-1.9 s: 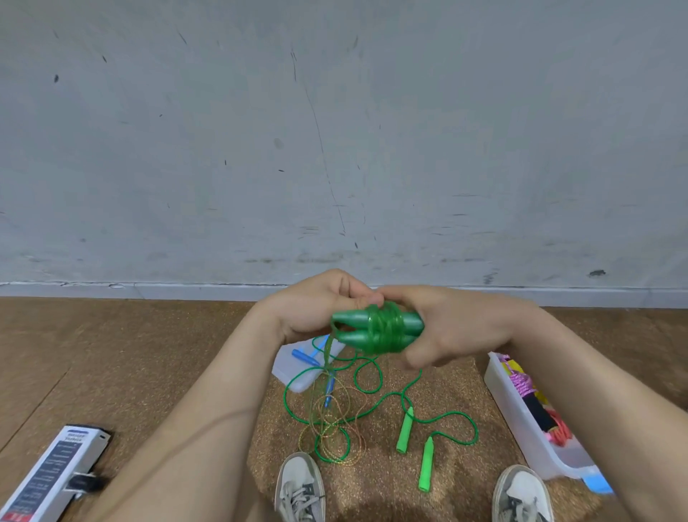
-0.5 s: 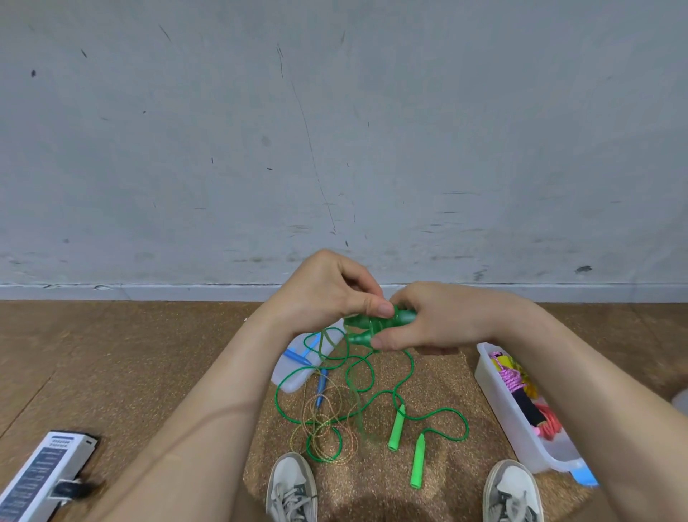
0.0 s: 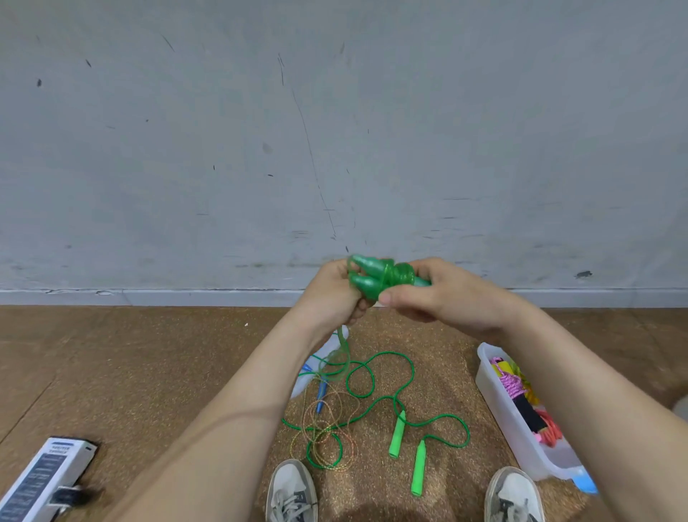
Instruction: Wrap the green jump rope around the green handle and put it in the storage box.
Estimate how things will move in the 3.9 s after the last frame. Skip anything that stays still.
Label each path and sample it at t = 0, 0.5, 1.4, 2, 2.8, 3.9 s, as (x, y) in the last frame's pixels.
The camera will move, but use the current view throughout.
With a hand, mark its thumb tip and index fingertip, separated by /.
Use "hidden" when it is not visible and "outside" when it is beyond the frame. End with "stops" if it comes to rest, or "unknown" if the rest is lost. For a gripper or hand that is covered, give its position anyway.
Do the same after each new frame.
dark green jump rope with translucent handles: (385, 278) (408, 269) (387, 321) (368, 343) (400, 276) (391, 332)
left hand: (375, 277)/(381, 288) (390, 295)/(387, 306) (384, 318)/(379, 309) (383, 316)/(358, 326) (385, 307)/(393, 303) (397, 289)/(386, 305)
right hand: (376, 297)/(398, 301) (396, 285)/(418, 266) (375, 337)/(384, 314) (339, 325)/(371, 326) (413, 250)/(429, 257) (355, 311)/(409, 326)

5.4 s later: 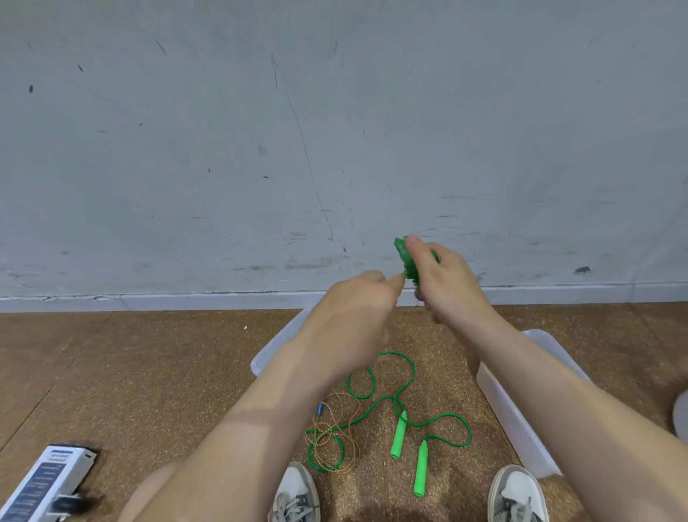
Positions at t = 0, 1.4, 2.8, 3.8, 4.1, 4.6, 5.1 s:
dark green jump rope with translucent handles: (410, 262) (415, 302) (413, 303) (411, 279) (459, 266) (573, 320) (577, 409)
left hand: (384, 298)/(398, 282) (378, 278)/(390, 277) (378, 288)/(392, 291) (398, 277)/(403, 270) (473, 291)/(459, 249) (570, 332)/(595, 319) (567, 419)/(564, 406)
right hand: (406, 232)/(408, 270) (397, 265)/(394, 318) (389, 268)/(395, 318) (419, 247)/(407, 279) (462, 239)/(434, 263) (572, 308)/(557, 300) (583, 413)/(577, 394)

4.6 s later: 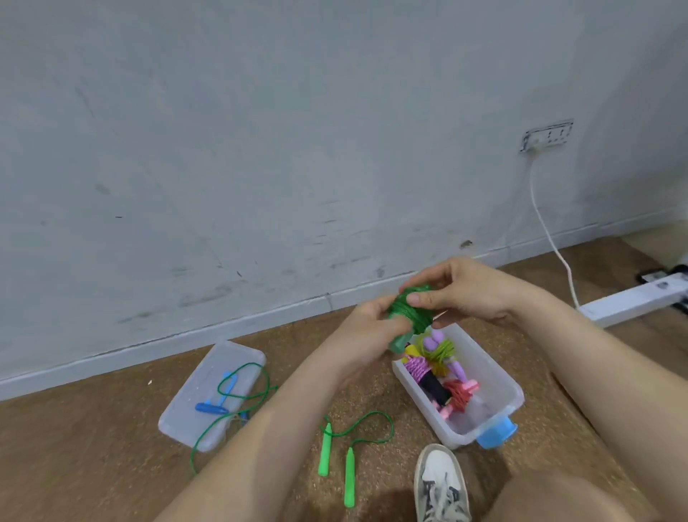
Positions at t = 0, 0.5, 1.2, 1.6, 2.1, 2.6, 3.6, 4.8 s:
dark green jump rope with translucent handles: (410, 313) (464, 380) (466, 423) stops
green jump rope with bright green handles: (323, 436) (323, 436) (323, 436) (320, 434) (319, 402) (123, 255) (219, 377) (254, 369)
orange jump rope with blue handles: (224, 412) (224, 412) (224, 412) (224, 412) (224, 412) (254, 405) (280, 443) (250, 429)
left hand: (408, 326)/(426, 309) (455, 393)/(453, 381) (430, 405)/(439, 411) (346, 460)/(335, 426) (333, 399)/(338, 380) (70, 271)/(157, 190) (149, 372)/(199, 320) (227, 366)/(214, 313)
right hand: (406, 303)/(399, 296) (469, 382)/(462, 366) (458, 385)/(461, 378) (370, 409)/(364, 401) (351, 396)/(346, 370) (240, 304)/(254, 221) (159, 326)/(163, 335) (169, 284)/(177, 306)

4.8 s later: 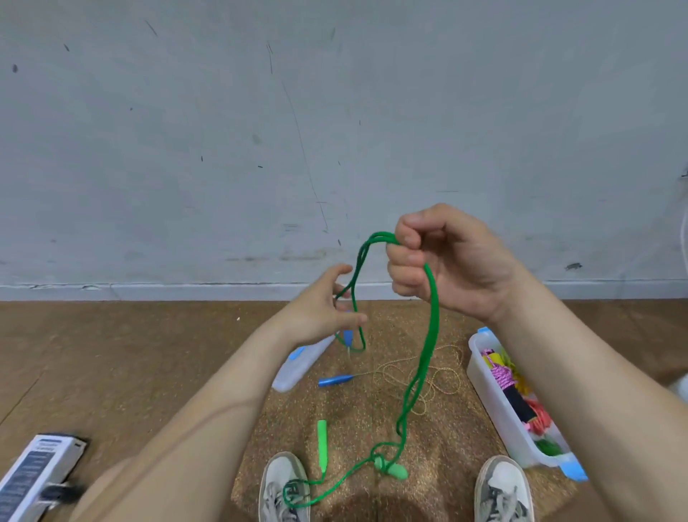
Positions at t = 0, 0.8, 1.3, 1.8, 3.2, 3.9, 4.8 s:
green jump rope with bright green handles: (414, 323) (435, 314) (494, 363) (417, 316) (372, 355) (350, 354) (365, 342)
orange jump rope with blue handles: (403, 375) (419, 375) (397, 366) (410, 392) stops
left hand: (370, 317)/(358, 267) (367, 340)/(363, 364) (305, 307)/(320, 308) (397, 271)/(396, 289) (349, 258)/(355, 276) (346, 307)/(353, 294) (337, 252)/(341, 259)
right hand: (403, 224)/(418, 244) (414, 253)/(393, 251) (479, 255)/(467, 258) (413, 256)/(398, 263) (383, 267)/(351, 316) (387, 242)/(368, 232) (359, 251)/(351, 286)

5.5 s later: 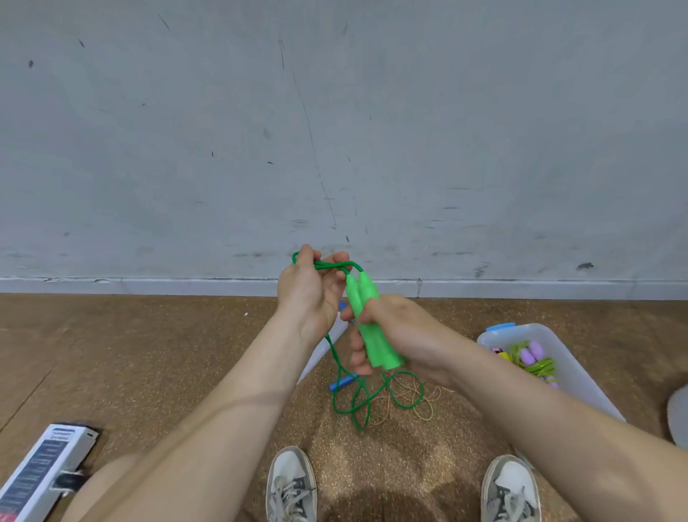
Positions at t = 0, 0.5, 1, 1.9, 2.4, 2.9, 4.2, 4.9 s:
green jump rope with bright green handles: (371, 321) (403, 295) (417, 306) (402, 277) (386, 326) (383, 330) (375, 331) (370, 303)
left hand: (311, 248)/(318, 257) (362, 250)/(379, 270) (385, 279)/(394, 273) (372, 294)/(390, 277) (391, 325)/(398, 314) (385, 302)/(383, 313) (388, 315)/(385, 308) (386, 265)/(363, 302)
right hand: (354, 319)/(340, 320) (375, 308)/(394, 308) (382, 305)/(392, 332) (373, 282)/(386, 285) (366, 346)/(374, 337) (371, 352)/(394, 346) (375, 347)/(382, 314) (376, 334)/(382, 271)

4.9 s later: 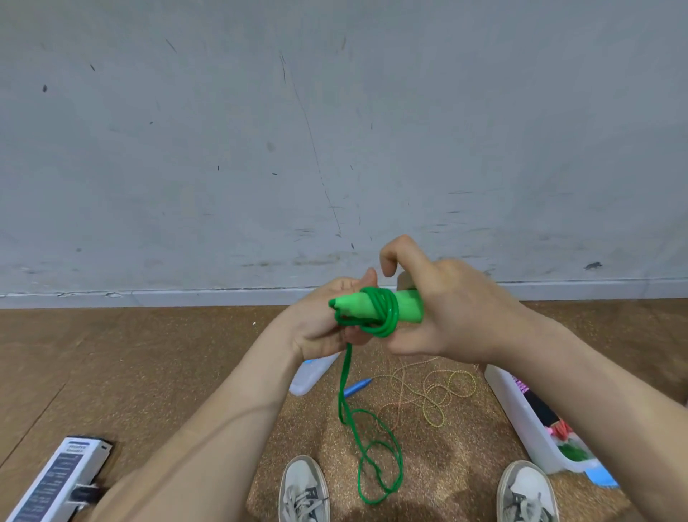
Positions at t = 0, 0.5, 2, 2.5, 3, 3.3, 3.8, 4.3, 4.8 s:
green jump rope with bright green handles: (377, 310) (415, 243) (398, 335) (380, 317) (398, 254) (417, 250) (400, 318) (401, 310) (436, 258)
left hand: (391, 272)/(369, 309) (387, 265)/(390, 280) (402, 311)/(399, 312) (391, 287)/(388, 291) (386, 270)/(400, 294) (406, 286)/(394, 287) (397, 288)/(396, 288) (404, 318)/(399, 327) (427, 315)/(424, 307)
right hand: (383, 341)/(388, 278) (395, 260)/(417, 245) (394, 353)/(408, 331) (377, 268)/(389, 296) (427, 236)/(415, 251) (458, 227)/(449, 248) (398, 269)/(418, 281) (399, 261)/(425, 275) (478, 238)/(480, 253)

